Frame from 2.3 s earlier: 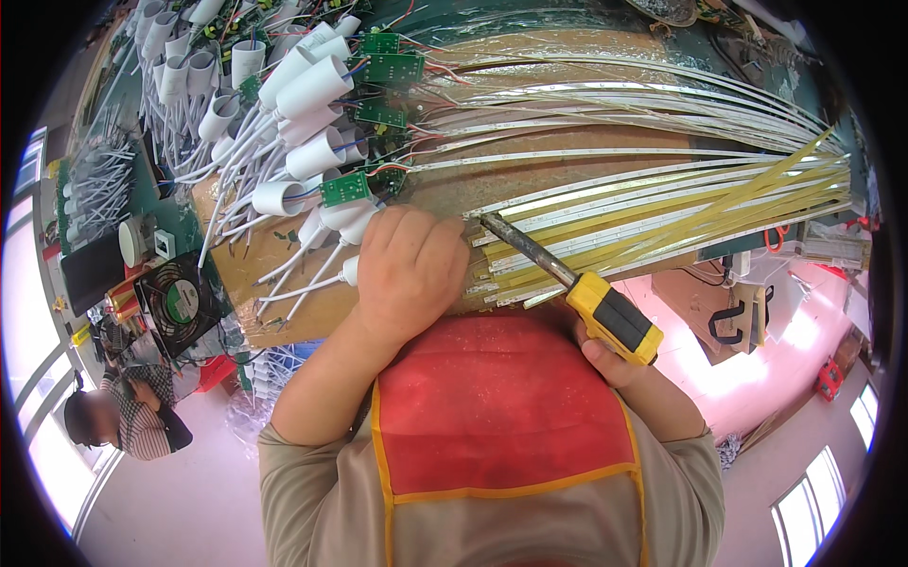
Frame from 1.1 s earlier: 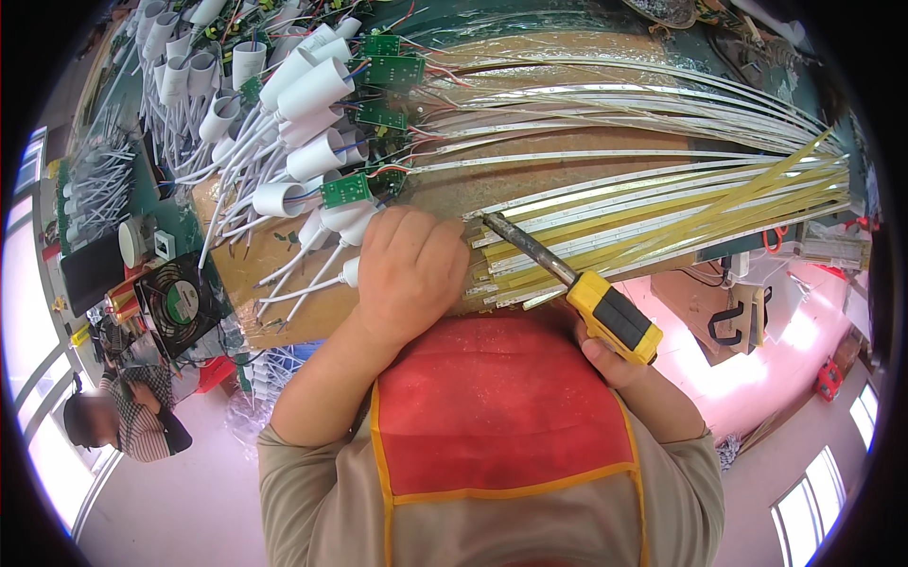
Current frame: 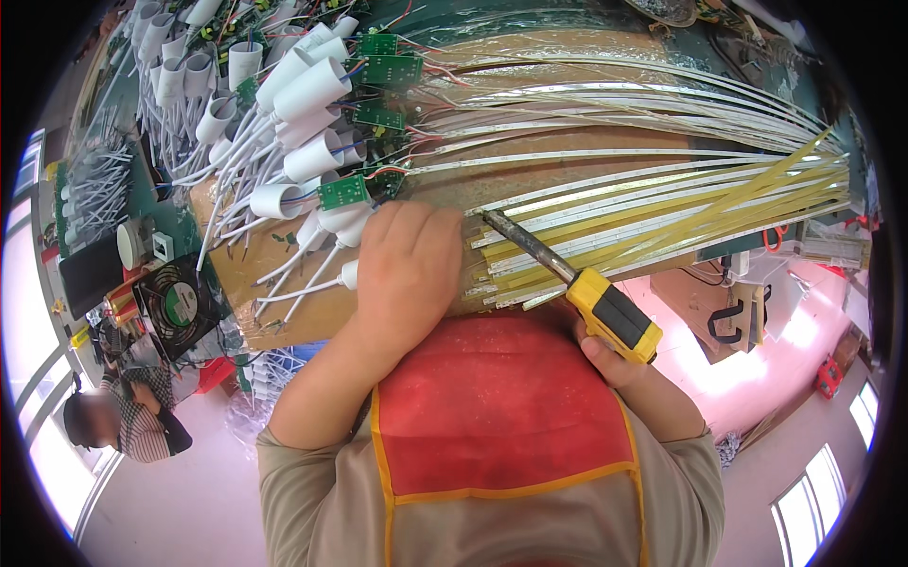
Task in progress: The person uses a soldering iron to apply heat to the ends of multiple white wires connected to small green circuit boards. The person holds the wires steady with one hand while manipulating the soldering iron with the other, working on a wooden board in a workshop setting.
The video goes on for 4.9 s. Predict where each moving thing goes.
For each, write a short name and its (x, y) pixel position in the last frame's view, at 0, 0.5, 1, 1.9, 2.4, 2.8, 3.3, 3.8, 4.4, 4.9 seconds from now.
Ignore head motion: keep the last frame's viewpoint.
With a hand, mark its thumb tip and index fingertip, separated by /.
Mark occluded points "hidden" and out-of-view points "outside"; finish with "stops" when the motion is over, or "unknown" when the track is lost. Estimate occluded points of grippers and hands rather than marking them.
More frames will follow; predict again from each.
yellow soldering iron gun: (586, 286) (582, 286) (610, 286) (659, 253) (658, 251) (661, 254) (670, 256) (692, 256) (677, 251) (675, 250)
white lamp socket with cable and circuit board: (352, 274) (352, 273) (353, 271) (353, 273) (353, 272) (350, 274) (316, 289) (275, 201) stops
thin white LED strip: (624, 174) (624, 174) (624, 174) (624, 174) (624, 174) (624, 174) (627, 179) (585, 155) stops
left hand: (448, 225)/(456, 215) (449, 226)/(457, 215) (450, 226)/(458, 216) (451, 227)/(457, 216) (451, 228)/(457, 214) (454, 250)/(462, 225) (393, 288)/(396, 271) (403, 245)/(421, 217) (511, 224)/(505, 208) (512, 222)/(506, 212)
right hand: (577, 342)/(578, 319) (577, 342)/(579, 315) (591, 339)/(593, 332) (629, 312)/(626, 287) (631, 317)/(632, 247) (630, 319)/(630, 247) (646, 320)/(637, 273) (661, 323)/(657, 244) (650, 321)/(645, 243) (648, 321)/(642, 243)

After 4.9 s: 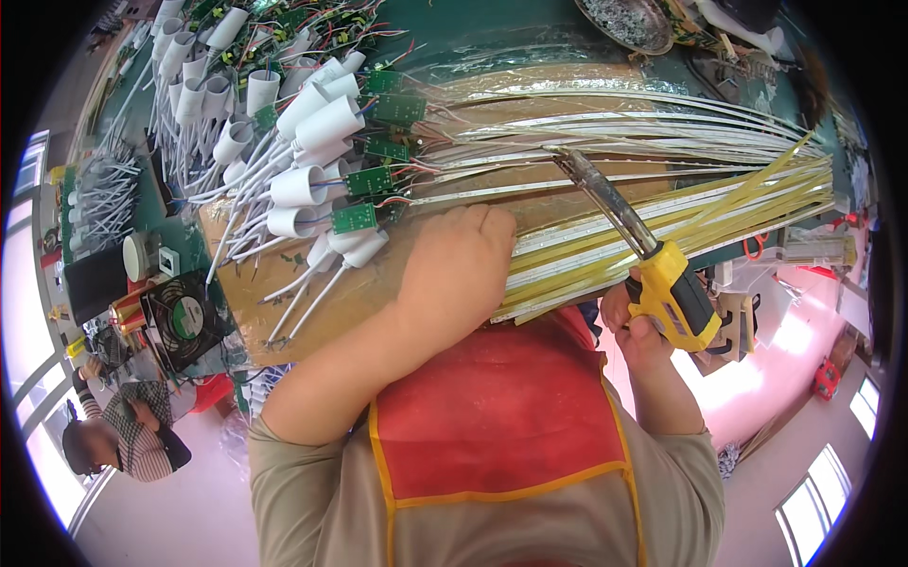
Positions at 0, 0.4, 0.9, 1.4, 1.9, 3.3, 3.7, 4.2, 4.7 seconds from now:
left hand: (505, 245)/(500, 236) (508, 252)/(504, 236) (506, 245)/(508, 221) (500, 251)/(519, 221) (485, 249)/(480, 230) (494, 282)/(493, 241) (507, 291)/(510, 249) (493, 264)/(492, 244) (460, 272)/(474, 241)

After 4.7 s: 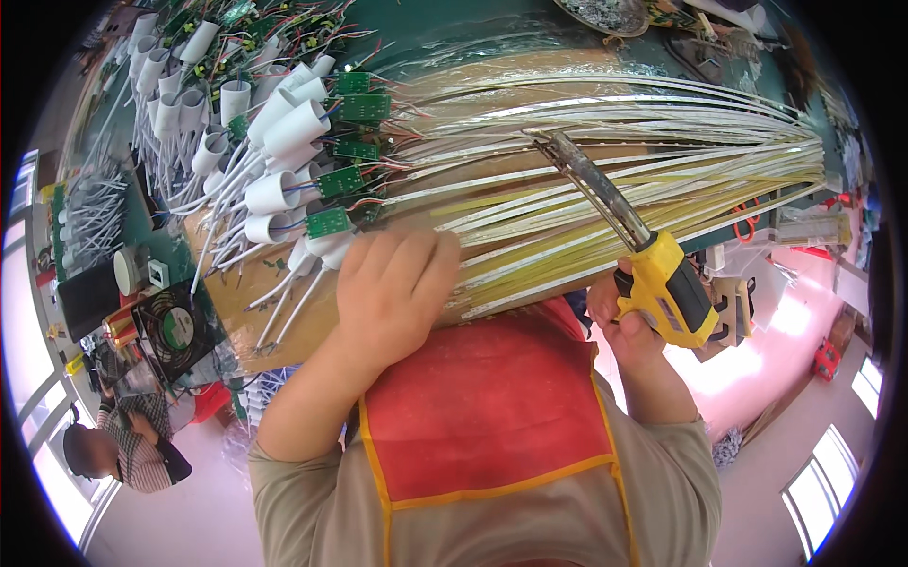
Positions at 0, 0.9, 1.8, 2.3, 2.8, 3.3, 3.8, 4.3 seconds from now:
yellow soldering iron gun: (654, 257) (644, 272) (723, 274) (811, 348) hidden (645, 261) (628, 262) (627, 249)
thin white LED strip: hidden hidden hidden (593, 164) (598, 166) (593, 172) (566, 190) (566, 190)
bunch of yellow and white LED strips: (641, 210) (614, 220) stops
left hand: (438, 269)/(450, 237) (435, 279)/(427, 270) (445, 282)/(438, 274) (420, 245)/(415, 245) (436, 239)/(438, 211) (433, 233)/(430, 222) (384, 266)/(381, 248) (220, 147)/(220, 118)
right hand: (624, 328)/(617, 251) (619, 344)/(600, 302) (686, 340)/(683, 260) unknown

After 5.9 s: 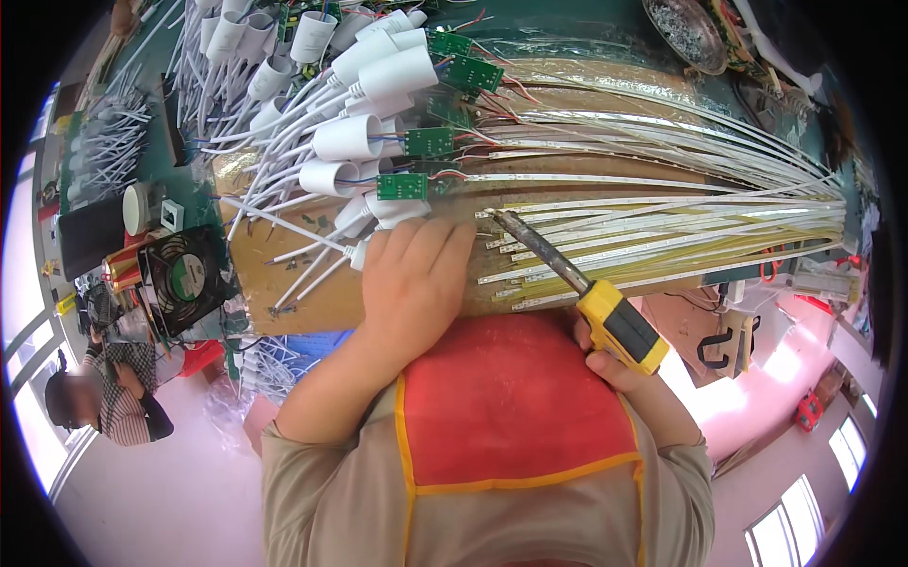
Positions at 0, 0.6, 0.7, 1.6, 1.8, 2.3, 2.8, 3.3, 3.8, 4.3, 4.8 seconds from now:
right hand: (586, 358)/(589, 340) (578, 344)/(586, 334) (581, 344)/(590, 337) (583, 352)/(592, 347) (586, 366)/(591, 345) (579, 362)/(587, 336) (579, 358)/(588, 340) (577, 354)/(588, 340) (575, 352)/(583, 333) (577, 362)/(583, 322) (581, 356)/(585, 337)

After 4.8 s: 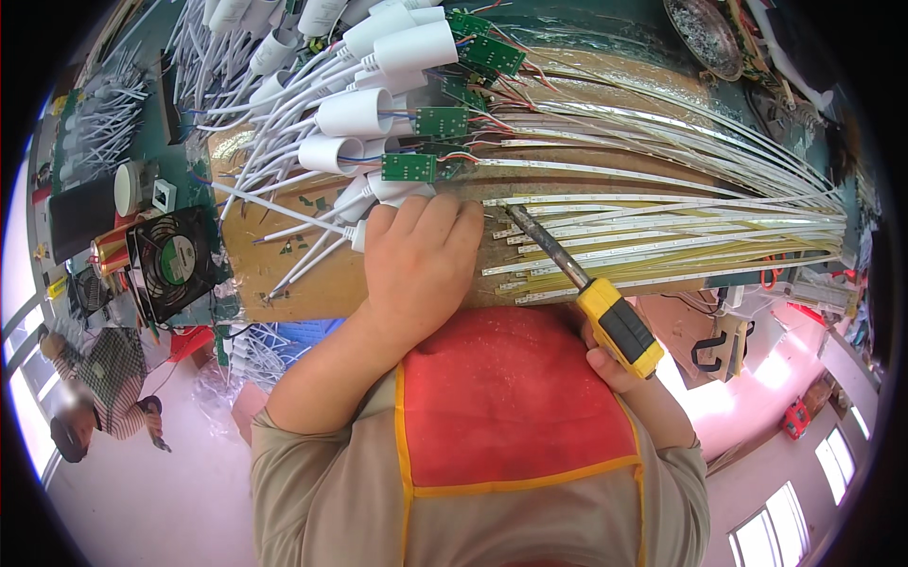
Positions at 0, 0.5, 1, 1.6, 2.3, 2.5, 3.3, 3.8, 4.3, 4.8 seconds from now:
yellow soldering iron gun: (596, 296) (595, 295) (595, 295) (592, 297) (649, 300) (687, 279) (689, 278) (703, 288) (737, 311) (704, 294)
white lamp socket with cable and circuit board: (360, 235) (359, 235) (361, 241) (362, 243) (363, 242) (363, 241) (364, 241) (362, 245) (368, 98) (353, 90)
thin white LED strip: (644, 201) (644, 201) (644, 201) (644, 201) (644, 201) (644, 201) (644, 201) (669, 212) hidden hidden
left hand: (460, 227)/(475, 211) (462, 224)/(475, 208) (463, 228)/(479, 210) (463, 228)/(479, 210) (464, 227)/(480, 211) (465, 229)/(478, 213) (466, 233)/(480, 208) (437, 280)/(460, 242) (431, 106)/(433, 53) (342, 23)/(309, 6)
right hand: (582, 353)/(586, 334) (581, 352)/(585, 319) (580, 352)/(583, 324) (578, 351)/(586, 324) (611, 349)/(614, 337) (644, 339)/(651, 283) (651, 331)/(651, 298) (664, 345)/(671, 268) (692, 363)/(704, 284) (662, 355)/(670, 272)

